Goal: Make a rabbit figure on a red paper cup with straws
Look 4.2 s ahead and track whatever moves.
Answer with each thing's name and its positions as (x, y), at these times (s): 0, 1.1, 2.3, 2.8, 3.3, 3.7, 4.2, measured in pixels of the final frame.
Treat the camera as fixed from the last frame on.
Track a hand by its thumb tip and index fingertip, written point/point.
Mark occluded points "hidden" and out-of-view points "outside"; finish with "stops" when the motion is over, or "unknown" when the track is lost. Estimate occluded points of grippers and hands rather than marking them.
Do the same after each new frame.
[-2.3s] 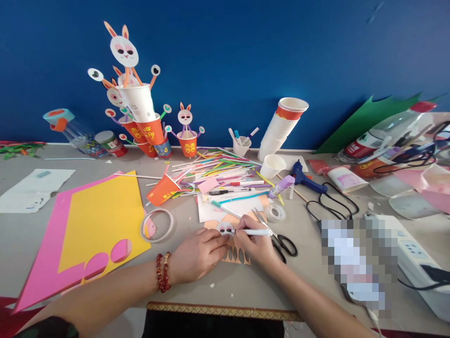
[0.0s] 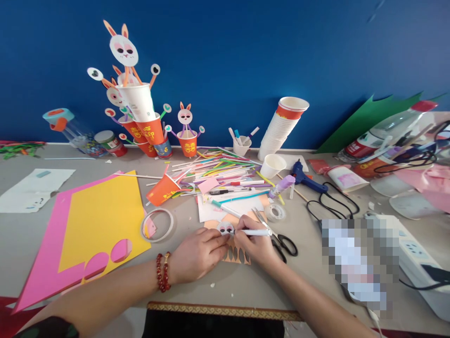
white acrylic marker with black tip: (255, 232) (257, 232) (261, 229) (263, 250) (243, 258) (247, 273) (255, 268)
left hand: (223, 256)/(230, 248) (223, 256)/(230, 249) (222, 254)/(228, 250) (216, 240)/(216, 241) (212, 248)/(217, 248) (225, 273)/(218, 260) (235, 251)/(230, 254)
right hand: (239, 232)/(242, 237) (241, 231)/(243, 236) (243, 223)/(245, 226) (249, 245)/(242, 243) (231, 258)/(226, 257) (239, 281)/(223, 271) (237, 262)/(236, 264)

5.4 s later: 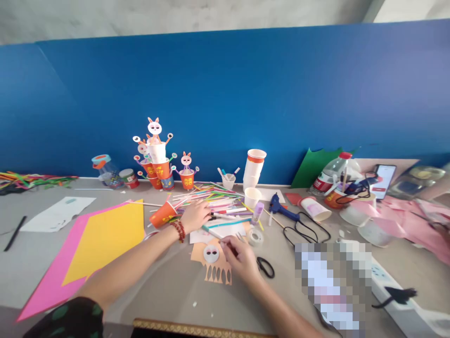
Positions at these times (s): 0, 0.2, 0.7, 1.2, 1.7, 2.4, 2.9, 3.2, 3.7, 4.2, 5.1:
black gel pen: hidden hidden hidden hidden hidden (218, 216) (219, 218) (228, 234) (229, 258) (237, 245) (233, 256)
left hand: (211, 216)/(209, 217) (211, 218)/(209, 218) (199, 196)/(200, 200) (207, 218)/(210, 217) (213, 211)/(214, 213) (210, 217)/(209, 220) (211, 218)/(211, 219) (214, 234)/(215, 233) (217, 263)/(211, 272) (201, 286)/(189, 281) (202, 285)/(207, 274)
right hand: (223, 244)/(220, 248) (225, 241)/(223, 246) (225, 242)/(223, 248) (224, 243)/(221, 248) (225, 243)/(222, 248) (227, 241)/(224, 246) (227, 241)/(224, 245) (226, 240)/(225, 232) (222, 253)/(219, 263) (223, 242)/(223, 243) (219, 255)/(219, 261)

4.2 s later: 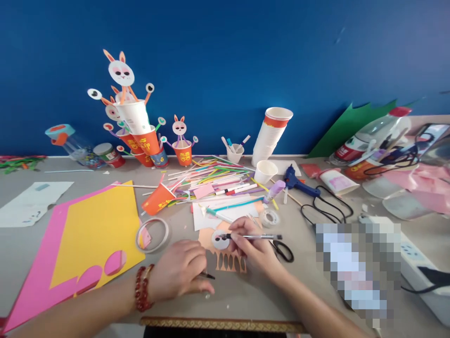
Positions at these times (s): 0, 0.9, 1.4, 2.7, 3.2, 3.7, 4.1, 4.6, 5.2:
black gel pen: (255, 237) (247, 245) stops
left hand: (213, 287)/(198, 276) (213, 276)/(217, 263) stops
right hand: (236, 232)/(235, 233) (229, 242)/(230, 249) (228, 243)/(229, 249) (229, 242)/(231, 248) stops

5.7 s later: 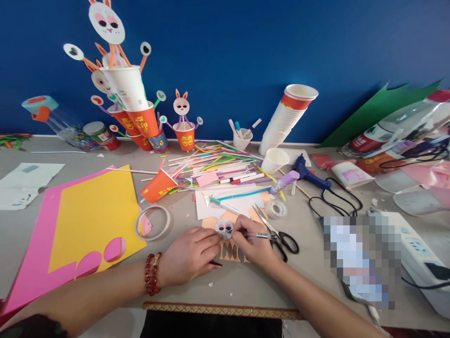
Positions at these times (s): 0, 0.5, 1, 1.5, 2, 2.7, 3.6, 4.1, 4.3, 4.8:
black gel pen: (252, 235) (253, 234) (260, 238) (249, 257) (255, 258) (216, 172) hidden hidden hidden hidden
white marker with red cap: (244, 179) (244, 179) (244, 179) (244, 179) (244, 179) (244, 179) (242, 180) (273, 250) (276, 269) (262, 224)
left hand: (218, 264)/(221, 251) (218, 264)/(221, 250) (217, 253)/(217, 247) (223, 255)/(217, 249) (240, 273)/(229, 261) (220, 176)/(213, 177) (232, 187)/(230, 186) (245, 260)/(231, 264) (245, 280)/(225, 292) (219, 251)/(218, 246)
right hand: (235, 231)/(239, 238) (236, 232)/(239, 238) (243, 232)/(241, 236) (230, 256)/(226, 256) (250, 249)/(238, 266) (265, 215)/(246, 206) (256, 211)/(246, 208) (252, 248)/(246, 257) (258, 272)/(242, 279) (245, 218)/(238, 222)

